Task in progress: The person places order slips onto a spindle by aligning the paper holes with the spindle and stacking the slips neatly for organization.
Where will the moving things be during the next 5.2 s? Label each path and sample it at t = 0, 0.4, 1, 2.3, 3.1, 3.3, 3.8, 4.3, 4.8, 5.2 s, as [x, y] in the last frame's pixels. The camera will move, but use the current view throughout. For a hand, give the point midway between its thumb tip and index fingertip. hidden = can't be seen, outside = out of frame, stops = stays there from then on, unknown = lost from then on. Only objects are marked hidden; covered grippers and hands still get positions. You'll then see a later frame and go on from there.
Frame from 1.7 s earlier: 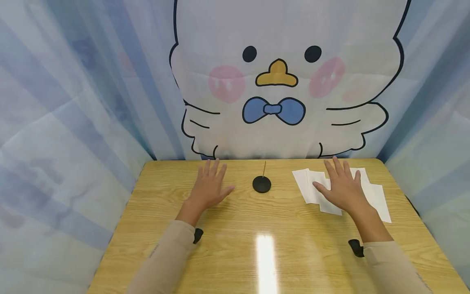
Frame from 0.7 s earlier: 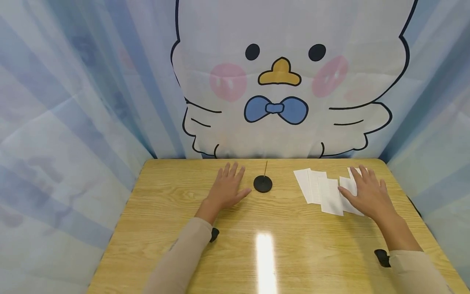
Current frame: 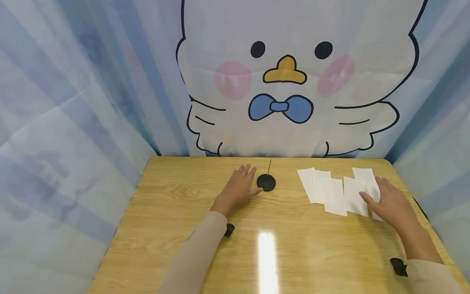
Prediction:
white paper order slip: [379, 204] [379, 204] [379, 204] [381, 202] [383, 202] [384, 200] [387, 194] [380, 185] [367, 178] [359, 171]
left hand: [260, 177] [264, 178] [267, 179] stops
right hand: [368, 184] [379, 191] [386, 200] [387, 206] [395, 204] [398, 202] [401, 197] [392, 186] [378, 179] [369, 172]

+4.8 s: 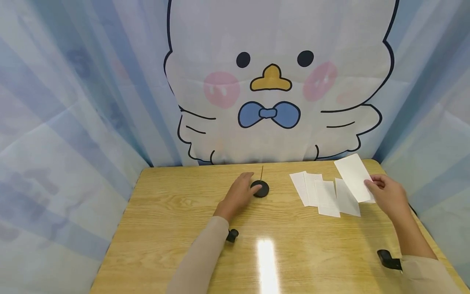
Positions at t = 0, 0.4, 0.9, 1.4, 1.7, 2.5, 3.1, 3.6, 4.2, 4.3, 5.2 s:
white paper order slip: [355, 178] [347, 172] [328, 165] [309, 163] [295, 167] [282, 169] stops
left hand: [259, 179] [256, 172] [262, 165] [268, 157] [267, 153] [264, 158] [265, 156] [264, 158] stops
right hand: [366, 179] [357, 172] [338, 164] [319, 162] [306, 165] [290, 167] stops

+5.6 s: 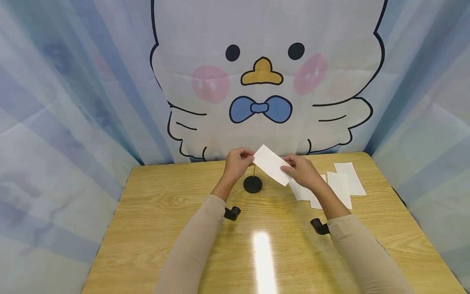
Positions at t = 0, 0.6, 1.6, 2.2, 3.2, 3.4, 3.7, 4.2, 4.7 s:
white paper order slip: [273, 165] [273, 166] [272, 170] [271, 174] [269, 182] [268, 183] [268, 187] [268, 191] [267, 193]
left hand: [256, 156] [256, 157] [256, 157] [256, 163] [256, 166] [256, 167] [256, 171] [255, 175] [255, 177]
right hand: [282, 165] [282, 167] [280, 170] [280, 174] [277, 185] [277, 186] [277, 190] [277, 194] [277, 196]

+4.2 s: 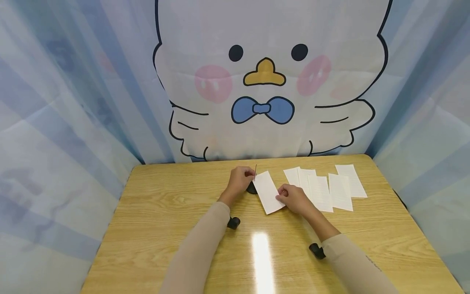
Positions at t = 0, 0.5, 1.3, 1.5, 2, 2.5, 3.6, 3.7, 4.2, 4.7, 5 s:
right hand: [278, 195] [278, 197] [282, 196] [286, 196] [306, 193] [326, 187] [347, 198] stops

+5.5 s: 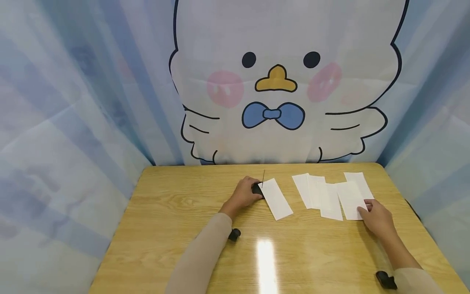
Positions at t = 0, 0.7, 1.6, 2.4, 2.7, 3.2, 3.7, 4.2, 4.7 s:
white paper order slip: [351, 200] [356, 197] [349, 185] [335, 176] [330, 172] [319, 166] [309, 163] [302, 166] [292, 169]
left hand: [262, 187] [262, 187] [262, 185] [264, 169] [268, 166] [276, 156] [282, 152] [282, 152] [276, 154]
right hand: [362, 203] [368, 200] [361, 189] [348, 179] [343, 175] [332, 168] [322, 164] [313, 167] [303, 171]

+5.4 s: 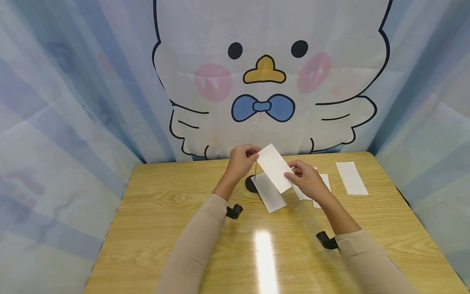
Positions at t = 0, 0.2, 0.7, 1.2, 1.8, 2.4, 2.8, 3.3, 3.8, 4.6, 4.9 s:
white paper order slip: [276, 168] [275, 169] [274, 172] [274, 172] [274, 172] [274, 173] [274, 174] [273, 177] [273, 177] [270, 185] [270, 187]
left hand: [261, 153] [260, 154] [259, 157] [259, 158] [259, 158] [258, 158] [258, 158] [259, 163] [259, 162] [258, 169] [258, 171]
right hand: [286, 170] [284, 172] [284, 174] [283, 174] [283, 175] [284, 176] [283, 176] [283, 180] [285, 182] [282, 191] [282, 192]

